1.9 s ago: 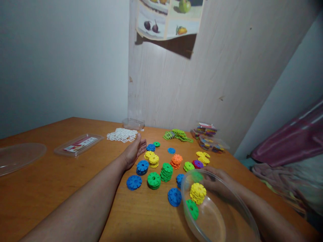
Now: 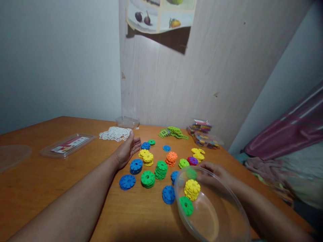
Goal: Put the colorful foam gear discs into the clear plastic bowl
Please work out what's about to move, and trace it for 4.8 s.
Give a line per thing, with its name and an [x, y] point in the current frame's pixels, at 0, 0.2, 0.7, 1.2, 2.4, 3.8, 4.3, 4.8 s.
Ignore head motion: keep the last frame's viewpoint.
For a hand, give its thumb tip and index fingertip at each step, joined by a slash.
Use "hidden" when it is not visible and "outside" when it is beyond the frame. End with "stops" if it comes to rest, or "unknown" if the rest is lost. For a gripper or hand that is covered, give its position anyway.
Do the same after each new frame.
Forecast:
green foam gear disc: [191, 173] [191, 173] [195, 173] [201, 193] [185, 206] [185, 206] hidden hidden
green foam gear disc: hidden hidden hidden [191, 173] [191, 173] [192, 196] [187, 205] [187, 205]
right hand: [197, 177]/[198, 176] [194, 180]/[193, 175] [198, 177]/[198, 175] [209, 206]/[201, 189] [196, 179]/[194, 175] [199, 209]/[194, 192] [207, 166]/[208, 168] [202, 179]/[196, 184]

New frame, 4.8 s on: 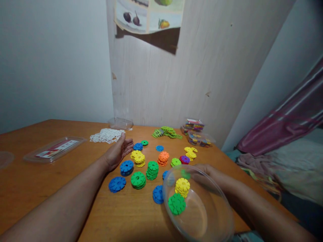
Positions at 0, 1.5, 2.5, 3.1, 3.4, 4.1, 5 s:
clear plastic bowl: [198, 205] [198, 205] [198, 205] [198, 205] [201, 204] [188, 137] [173, 141]
green foam gear disc: [185, 174] [201, 176] [178, 204] [179, 203] [180, 202] [175, 140] [165, 143]
stack of yellow gear discs: [182, 188] [182, 188] [182, 188] [182, 188] [184, 188] [182, 136] [172, 140]
right hand: [192, 178]/[188, 183] [202, 173]/[203, 176] [192, 201]/[189, 203] [204, 176]/[207, 177] [204, 180]/[210, 184] [194, 133]/[198, 136] [183, 136]/[188, 139]

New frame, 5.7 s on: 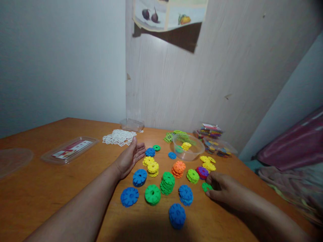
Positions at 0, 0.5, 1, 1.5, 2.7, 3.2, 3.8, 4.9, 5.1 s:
green foam gear disc: [207, 188] [209, 187] [186, 145] [180, 149] [179, 152] [178, 151] [177, 151] [177, 147] [177, 147]
right hand: [209, 193]/[212, 189] [209, 181]/[214, 184] [187, 144]/[190, 144] [186, 151]/[185, 147] [185, 155]/[183, 154] [185, 156]/[186, 156] [184, 157]/[185, 157] [179, 147]/[183, 148] [179, 148]/[183, 148]

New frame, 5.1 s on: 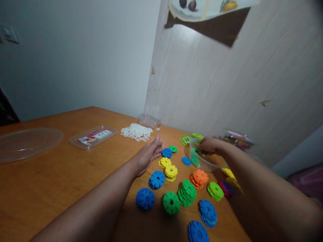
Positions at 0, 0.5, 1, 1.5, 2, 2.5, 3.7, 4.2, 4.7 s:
right hand: [197, 153]/[201, 154] [203, 160]/[205, 161] [198, 163]/[204, 164] [198, 158]/[198, 156] [197, 149]/[202, 153] [199, 147]/[203, 149] [193, 159]/[195, 156] [198, 164]/[202, 163] [195, 149]/[201, 152]

